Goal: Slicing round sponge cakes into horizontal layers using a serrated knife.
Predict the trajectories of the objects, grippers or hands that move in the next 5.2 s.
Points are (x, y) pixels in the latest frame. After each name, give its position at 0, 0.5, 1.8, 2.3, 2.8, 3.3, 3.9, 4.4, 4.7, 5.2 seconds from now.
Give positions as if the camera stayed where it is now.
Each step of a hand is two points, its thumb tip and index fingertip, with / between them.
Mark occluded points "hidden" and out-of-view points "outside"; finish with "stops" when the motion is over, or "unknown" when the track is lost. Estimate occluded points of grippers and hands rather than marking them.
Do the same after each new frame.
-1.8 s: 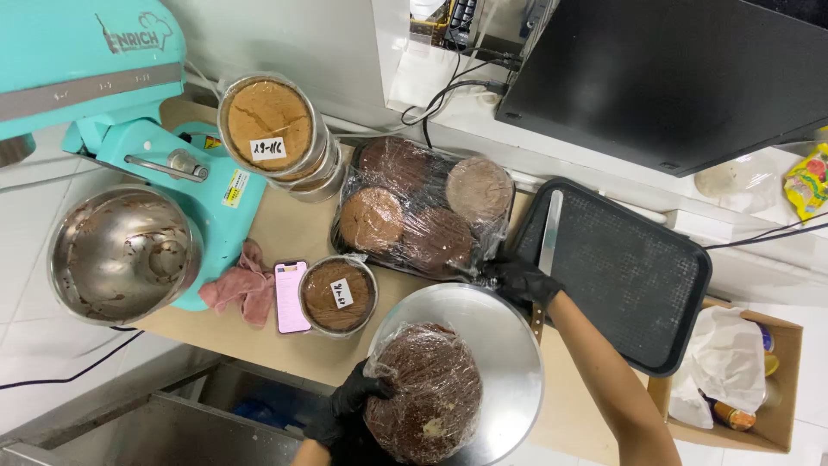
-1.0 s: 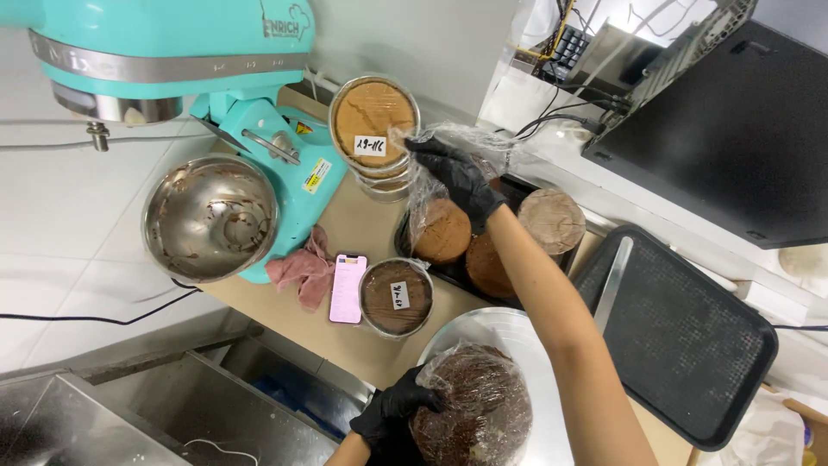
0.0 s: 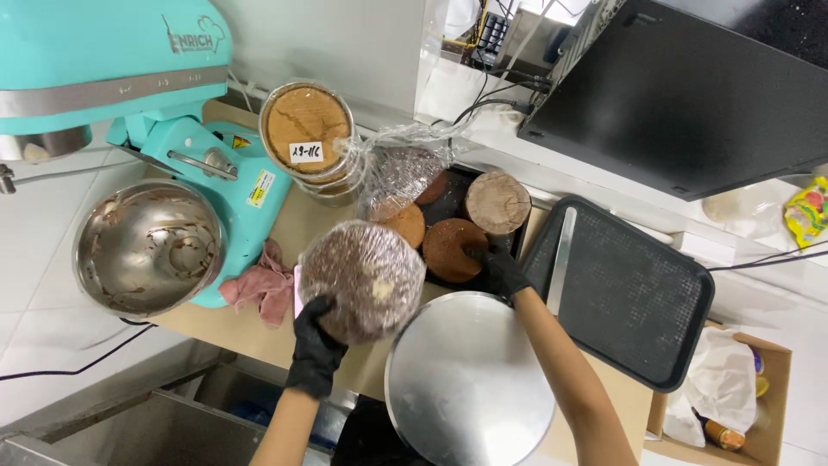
plastic-wrapped chocolate cake: (361, 281) (429, 211) (472, 195) stops
chocolate sponge cake: (455, 250) (518, 246) (495, 347) (496, 355) (510, 341) (513, 337) (508, 334) (506, 333) (504, 331) (501, 328)
long wooden-handled serrated knife: (558, 272) (558, 272) (581, 341) (583, 371) (563, 370) (536, 364) (528, 363) (510, 357) (502, 370) (513, 389)
round metal cake turntable: (470, 381) (470, 381) (470, 381) (482, 348) (487, 326) (487, 326) (487, 326) (493, 326) stops
left hand: (323, 303)/(333, 291) (397, 228)/(405, 215) (516, 393)/(504, 312) (510, 360)/(485, 303) (529, 357)/(546, 312) (529, 351)/(543, 305) (523, 339)/(538, 303) (527, 337)/(538, 298) (525, 333)/(528, 290) (500, 293)/(502, 259)
right hand: (472, 249)/(471, 230) (524, 258)/(547, 233) (585, 400)/(578, 374) (523, 409)/(542, 400) (564, 424)/(556, 404) (546, 415)/(533, 399) (537, 412)/(525, 405) (516, 409)/(508, 392) (510, 420)/(503, 401) (522, 437)/(511, 425)

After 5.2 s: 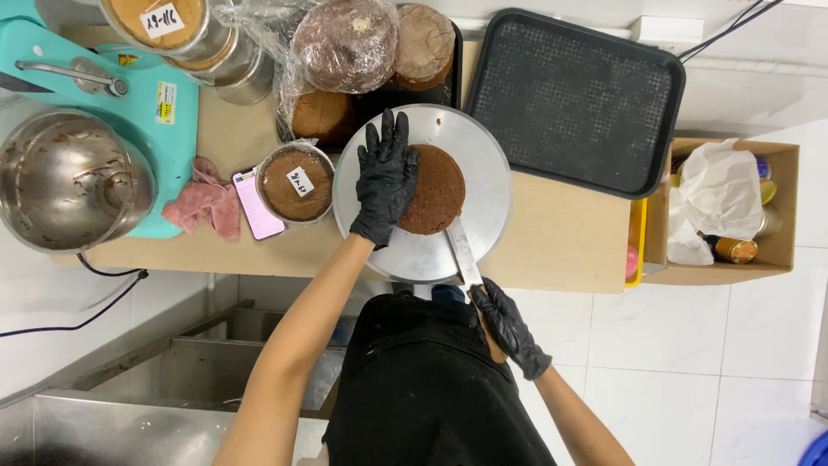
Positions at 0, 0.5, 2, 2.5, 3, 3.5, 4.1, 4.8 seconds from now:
long wooden-handled serrated knife: (463, 252) (443, 241) (458, 272) (458, 255) (460, 252) (500, 253) (582, 270) (477, 220)
thin chocolate sponge layer with smooth crust: hidden hidden hidden hidden (437, 190) (453, 160) (533, 122) (556, 102)
left hand: (417, 155)/(406, 116) (399, 169)/(379, 144) (396, 203)/(377, 183) (407, 209)/(382, 186) (366, 206)/(379, 185) (417, 155)/(431, 151) (525, 109)/(525, 109) (449, 212)/(440, 156)
right hand: (473, 290)/(466, 285) (450, 279)/(440, 270) (470, 307)/(465, 292) (473, 293)/(463, 285) (490, 291)/(473, 287) (536, 317)/(499, 305) (585, 305)/(567, 289) (491, 261)/(482, 242)

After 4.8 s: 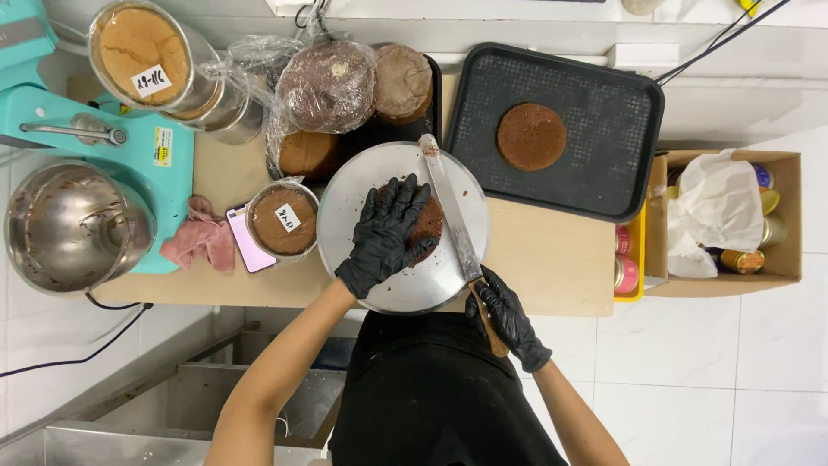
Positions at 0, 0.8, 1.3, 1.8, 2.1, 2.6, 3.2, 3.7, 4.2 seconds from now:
long wooden-handled serrated knife: (464, 246) (451, 234) (453, 259) (447, 269) (445, 278) (446, 274) (436, 273) (435, 281) (426, 275)
left hand: (434, 241)/(423, 188) (432, 239)/(427, 186) (432, 238)/(425, 186) (430, 232)/(417, 181) (431, 228)/(411, 178) (404, 206)/(392, 161) (378, 209)/(351, 178) (370, 234)/(353, 208) (376, 251)/(361, 226)
right hand: (479, 286)/(471, 267) (473, 279)/(468, 261) (478, 301)/(472, 279) (466, 308)/(462, 284) (464, 314)/(459, 293) (472, 313)/(465, 295) (465, 315)/(458, 293) (458, 319)/(453, 299) (448, 312)/(442, 290)

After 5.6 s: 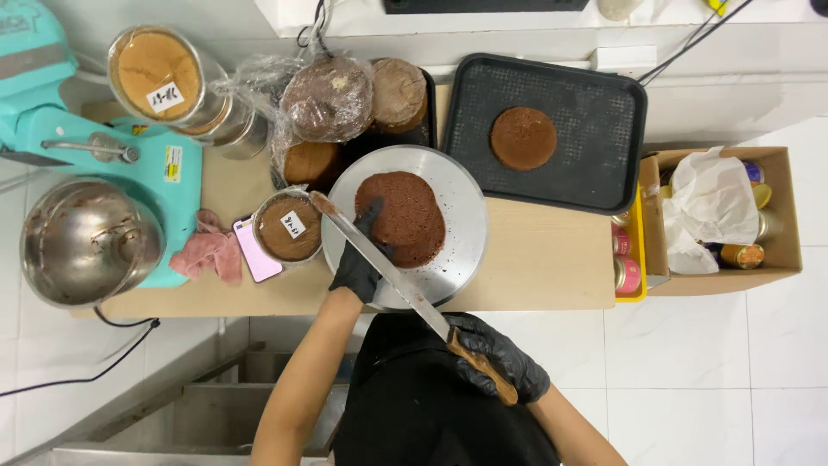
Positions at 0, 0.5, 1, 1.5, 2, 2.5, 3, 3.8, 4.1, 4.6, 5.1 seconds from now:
long wooden-handled serrated knife: (414, 298) (591, 310) (494, 288) (466, 257) (459, 242) (456, 259) (455, 280) (453, 276) (434, 266) (437, 282) (414, 268)
thin chocolate sponge layer: (395, 208) (514, 156) (530, 138) stops
left hand: (368, 209)/(377, 199) (513, 151)/(509, 150) (464, 153)/(461, 120) (436, 245)/(425, 193) (438, 242)/(432, 193) (436, 242)/(433, 193) (436, 237)/(430, 192) (410, 214)/(406, 172) (407, 208)/(399, 172) (395, 210)/(369, 180) (370, 245)/(356, 223)
right hand: (465, 332)/(445, 323) (594, 355)/(575, 327) (521, 332)/(514, 313) (487, 295)/(477, 272) (478, 279)/(471, 259) (477, 297)/(470, 271) (477, 319)/(468, 298) (484, 320)/(476, 292) (462, 316)/(459, 283) (469, 329)/(461, 306) (446, 313)/(442, 285)

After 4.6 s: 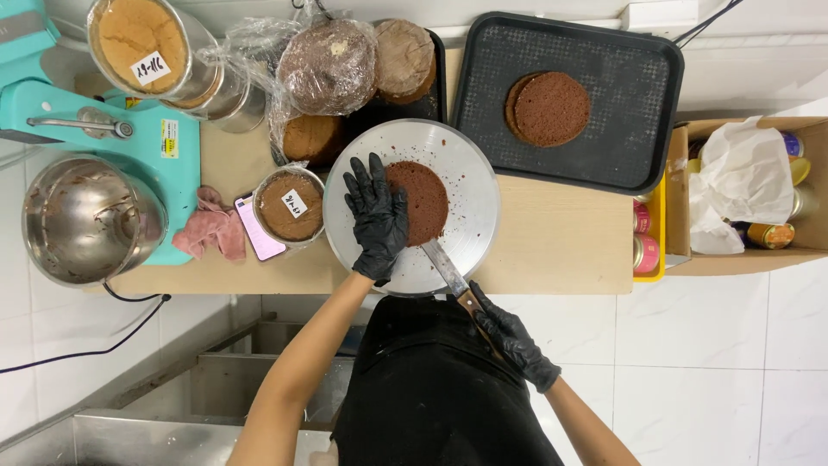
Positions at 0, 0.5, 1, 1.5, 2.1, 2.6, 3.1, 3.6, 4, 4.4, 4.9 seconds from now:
chocolate sponge cake: (406, 203) (404, 206) (402, 206) (399, 211) (408, 221) (408, 221) (408, 221) (408, 221) (406, 218) (466, 175) (548, 116)
long wooden-handled serrated knife: (444, 267) (419, 253) (401, 247) (408, 259) (411, 259) (591, 259) (646, 322) (523, 286) (477, 280) (527, 277) (585, 296)
thin chocolate sponge layer: hidden hidden hidden hidden (411, 206) (461, 173) (539, 127) (552, 115) (552, 115) (552, 115) hidden
left hand: (401, 191)/(373, 158) (374, 227)/(359, 204) (388, 248)/(367, 224) (390, 254)/(365, 228) (390, 226)/(384, 209) (455, 168)/(454, 148) (541, 116)/(529, 103) (410, 190)/(386, 157) (399, 232)/(388, 208) (454, 183)/(453, 162) (539, 111)/(527, 101)
right hand: (476, 317)/(468, 292) (453, 302)/(449, 271) (440, 302)/(437, 269) (446, 309)/(440, 277) (468, 316)/(453, 297) (605, 347)/(586, 308) (631, 357)/(625, 328) (557, 346)/(554, 315) (509, 337)/(507, 307) (536, 333)/(543, 301) (575, 341)/(588, 322)

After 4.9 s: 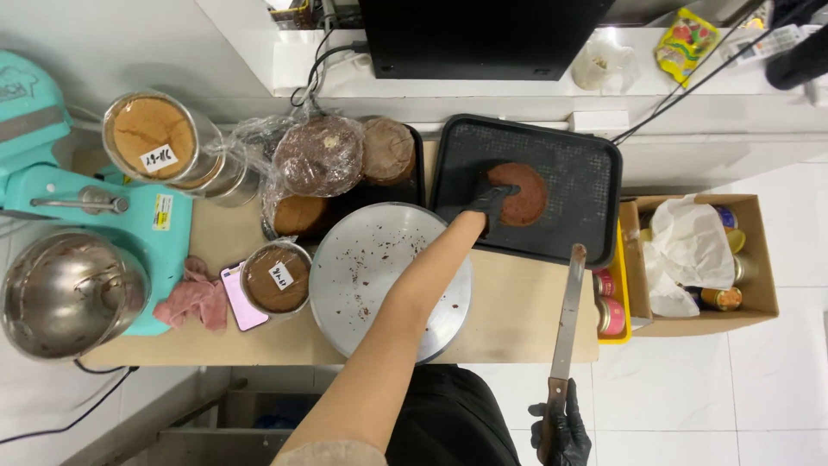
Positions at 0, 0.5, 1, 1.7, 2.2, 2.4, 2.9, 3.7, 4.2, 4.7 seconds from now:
long wooden-handled serrated knife: (561, 356) (538, 323) (562, 348) (473, 245) (469, 231) (473, 234) (432, 239) (409, 218) (440, 238) (435, 225)
paper-lined chocolate sponge cake: (387, 150) (392, 159) (416, 144) (378, 283) (379, 295) (380, 300) (379, 306) stops
round parchment paper liner: (386, 146) (392, 157) (406, 140) (376, 283) (377, 295) (379, 299) (379, 306) (367, 302) (373, 298) (368, 304)
left hand: (509, 188)/(498, 178) (387, 164)/(392, 162) (395, 148)/(413, 144) (399, 313)/(377, 288) (369, 264)/(373, 257) (371, 264)/(370, 257) (373, 283)/(368, 272) (407, 300)/(395, 294) (418, 295)/(406, 289) (419, 348)/(408, 291)
right hand: (556, 402)/(566, 381) (537, 370)/(546, 349) (546, 397)/(562, 378) (428, 307)/(440, 294) (436, 302)/(443, 290) (436, 306)/(446, 296) (430, 306)/(439, 294) (408, 292)/(413, 279) (431, 313)/(439, 296) (418, 310)/(423, 298)

